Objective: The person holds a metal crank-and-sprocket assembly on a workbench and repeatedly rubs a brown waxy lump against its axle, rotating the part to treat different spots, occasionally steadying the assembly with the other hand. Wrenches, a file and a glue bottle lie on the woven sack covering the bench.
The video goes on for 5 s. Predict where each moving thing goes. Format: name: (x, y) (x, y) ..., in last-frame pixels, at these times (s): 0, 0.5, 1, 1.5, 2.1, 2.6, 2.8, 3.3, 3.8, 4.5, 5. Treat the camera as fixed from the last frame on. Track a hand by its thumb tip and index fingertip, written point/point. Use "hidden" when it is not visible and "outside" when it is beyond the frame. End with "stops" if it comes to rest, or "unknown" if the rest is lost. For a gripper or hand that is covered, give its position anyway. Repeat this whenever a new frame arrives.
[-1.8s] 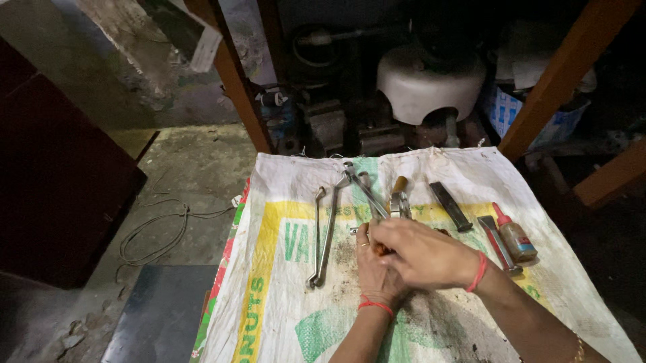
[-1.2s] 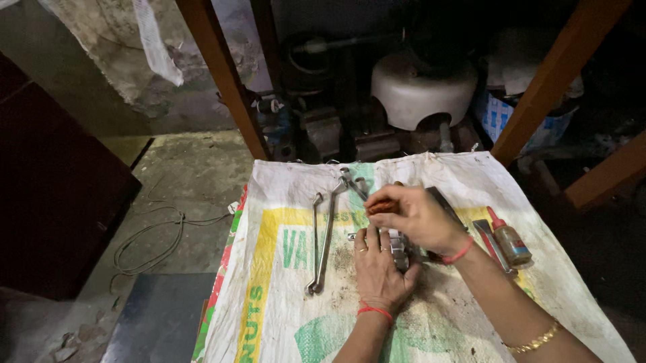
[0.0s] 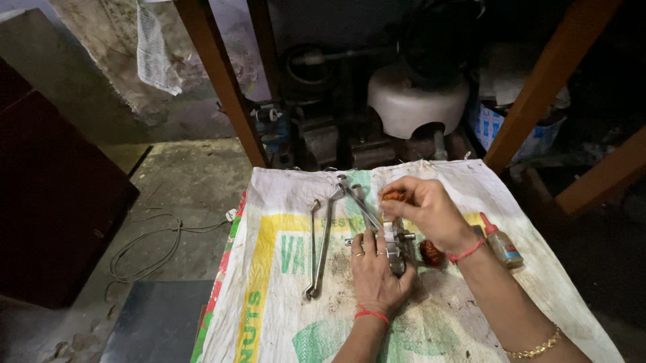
metal crank-and-sprocket assembly: (395, 242) (394, 237) (393, 238) (394, 218) (396, 240) stops
small copper-brown lump: (395, 197) (431, 244) hidden hidden (396, 198) (403, 200) (405, 197) (412, 201) (431, 197) hidden hidden
left hand: (410, 261)/(378, 227) (410, 261)/(379, 229) (412, 263)/(379, 229) (415, 272)/(402, 255) (414, 261)/(380, 230) stops
right hand: (388, 207)/(384, 199) (433, 255)/(434, 247) (414, 247)/(407, 249) (372, 258)/(369, 252) (405, 197)/(399, 193) (393, 208)/(394, 198) (404, 201)/(400, 192) (399, 208)/(396, 199) (412, 203)/(415, 193) (419, 251)/(413, 236) (412, 251)/(410, 247)

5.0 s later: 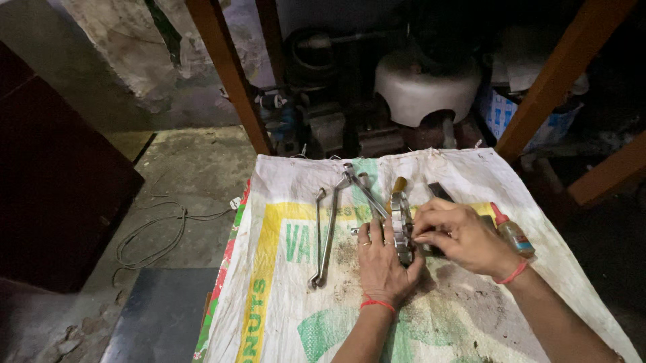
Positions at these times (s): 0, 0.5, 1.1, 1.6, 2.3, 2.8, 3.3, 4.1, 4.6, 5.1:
metal crank-and-sprocket assembly: (402, 229) (399, 246) (403, 235) (402, 238) (402, 239) (402, 230) stops
small copper-brown lump: hidden hidden (398, 199) (384, 202) (386, 194) (399, 185) (388, 181) (438, 201) (432, 224) (426, 248)
right hand: (418, 241)/(416, 237) (396, 236)/(392, 230) (407, 189)/(402, 194) (379, 214)/(371, 202) (378, 203)/(376, 197) (399, 178)/(394, 176) (388, 174)/(381, 169) (428, 205)/(425, 191) (427, 253)/(424, 246) (428, 247)/(419, 245)

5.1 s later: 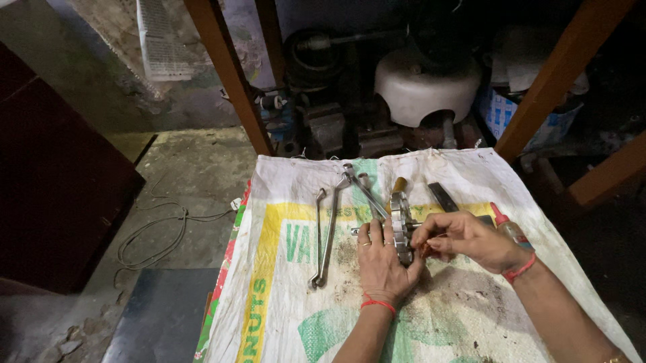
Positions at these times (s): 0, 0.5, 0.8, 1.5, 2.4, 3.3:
metal crank-and-sprocket assembly: (401, 229) (400, 225) (400, 205) (399, 225) (390, 224) (388, 234)
small copper-brown lump: (426, 248) (409, 235) (420, 230) (447, 218) (448, 232) (445, 231)
left hand: (418, 251)/(385, 218) (425, 254)/(386, 218) (416, 255)/(403, 228) (429, 248)/(382, 218) (406, 222)/(370, 188) (372, 189)/(379, 188)
right hand: (429, 247)/(419, 245) (412, 230)/(403, 231) (385, 237)/(377, 234) (455, 212)/(442, 211) (458, 222)/(446, 221) (450, 221)/(439, 220)

